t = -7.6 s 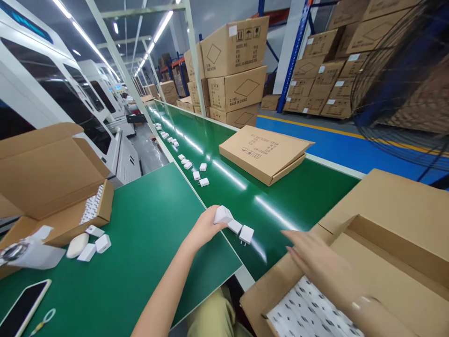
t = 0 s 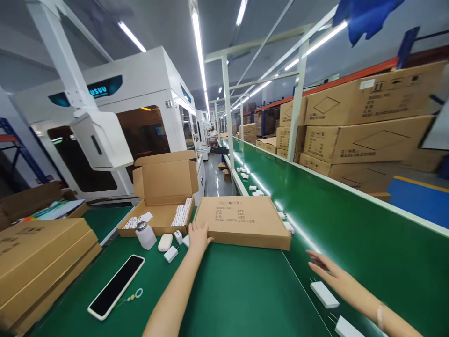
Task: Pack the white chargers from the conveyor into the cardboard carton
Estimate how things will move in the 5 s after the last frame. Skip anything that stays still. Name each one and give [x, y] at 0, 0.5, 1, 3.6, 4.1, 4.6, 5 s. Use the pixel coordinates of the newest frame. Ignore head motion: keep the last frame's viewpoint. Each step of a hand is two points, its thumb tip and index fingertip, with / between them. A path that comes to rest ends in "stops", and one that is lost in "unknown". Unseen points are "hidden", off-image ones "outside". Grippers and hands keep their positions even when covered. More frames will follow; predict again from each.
flat closed cardboard box: [242, 221] [228, 217] [230, 221] stops
white charger: [319, 263] outside outside hidden hidden hidden hidden
pair of white chargers: hidden hidden hidden outside outside outside [274, 311]
left hand: [213, 238]/[207, 221] [220, 241]/[218, 230] outside/[326, 336] outside outside outside outside/[303, 325]
right hand: [311, 259]/[307, 254] outside outside unknown

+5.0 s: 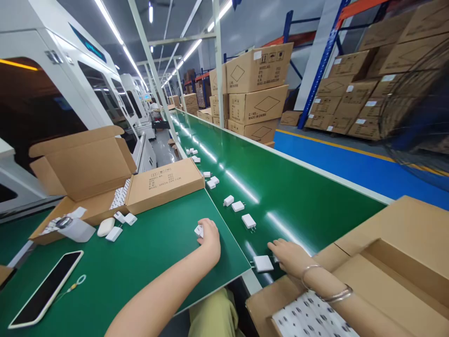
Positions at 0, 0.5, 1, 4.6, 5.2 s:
pair of white chargers: [200, 230] [208, 238] [211, 248] hidden hidden
white charger: [263, 264] [260, 253] [226, 251] hidden hidden
white charger: [276, 256] [260, 253] [230, 250] hidden hidden
bunch of white chargers: hidden hidden hidden [278, 243] [214, 244]
left hand: [210, 239]/[216, 229] [204, 245]/[210, 235] [205, 262]/[213, 232] [276, 251]/[275, 230] [218, 250]/[215, 227]
right hand: [274, 253]/[274, 251] [259, 256]/[256, 252] [227, 261]/[219, 234] [325, 262]/[325, 267] [243, 235]/[241, 230]

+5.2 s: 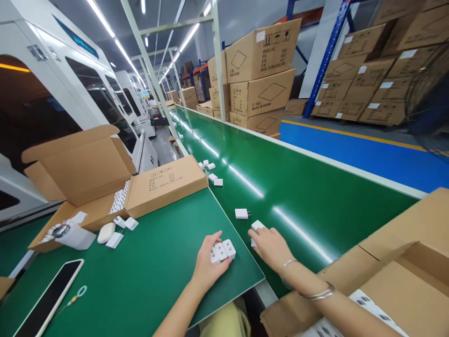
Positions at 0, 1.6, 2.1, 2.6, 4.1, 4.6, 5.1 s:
bunch of white chargers: [222, 251] hidden hidden outside hidden outside hidden
white charger: [241, 213] [241, 213] [278, 250] hidden outside hidden hidden
white charger: hidden hidden [240, 203] [240, 203] [240, 203] [240, 203] [267, 241]
left hand: [227, 258]/[222, 231] [288, 269]/[297, 263] [270, 253]/[271, 241] [280, 262]/[283, 253] outside outside [252, 237]/[258, 228]

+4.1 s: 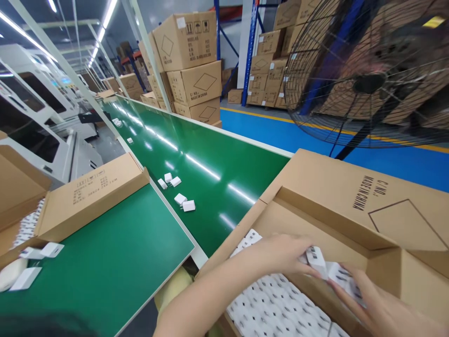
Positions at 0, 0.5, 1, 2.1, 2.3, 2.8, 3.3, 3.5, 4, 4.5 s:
white charger: [189, 206] [189, 206] [192, 216] [151, 222] [151, 225] [151, 225] [151, 225] [151, 225] [147, 239] [142, 240]
white charger: hidden hidden [154, 191] [154, 191] [154, 191] [141, 212] [128, 231] [132, 231] [132, 245] [129, 245]
bunch of white chargers: hidden hidden [174, 186] [179, 191] [179, 193] [183, 182] [179, 195] [164, 211] [156, 232] [141, 240]
left hand: [321, 276]/[315, 254] [300, 265]/[296, 267] [186, 216]/[192, 208] [152, 231]/[156, 215] [160, 208]/[166, 198] [169, 192]/[172, 189] [134, 232]/[138, 225] [139, 227]/[145, 219] [145, 251]/[146, 226] [144, 254]/[138, 221]

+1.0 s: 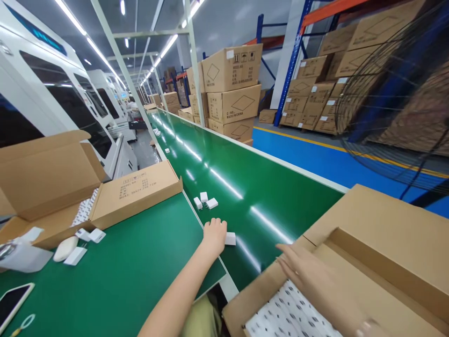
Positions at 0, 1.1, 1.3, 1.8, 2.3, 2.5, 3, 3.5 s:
white charger: [229, 239] [186, 235] [185, 236] [185, 236] [185, 236] [185, 236] [179, 250] [175, 251]
white charger: [198, 203] [198, 203] [198, 203] [181, 221] [165, 238] [170, 239] [167, 253] [164, 253]
bunch of white chargers: [208, 200] [212, 206] [211, 208] [218, 199] [214, 212] [200, 225] [191, 246] [177, 251]
left hand: [218, 236]/[223, 227] [185, 243]/[190, 227] [195, 221]/[201, 212] [205, 207]/[206, 204] [168, 240]/[171, 233] [174, 236]/[178, 228] [176, 263]/[179, 237] [175, 266]/[172, 229]

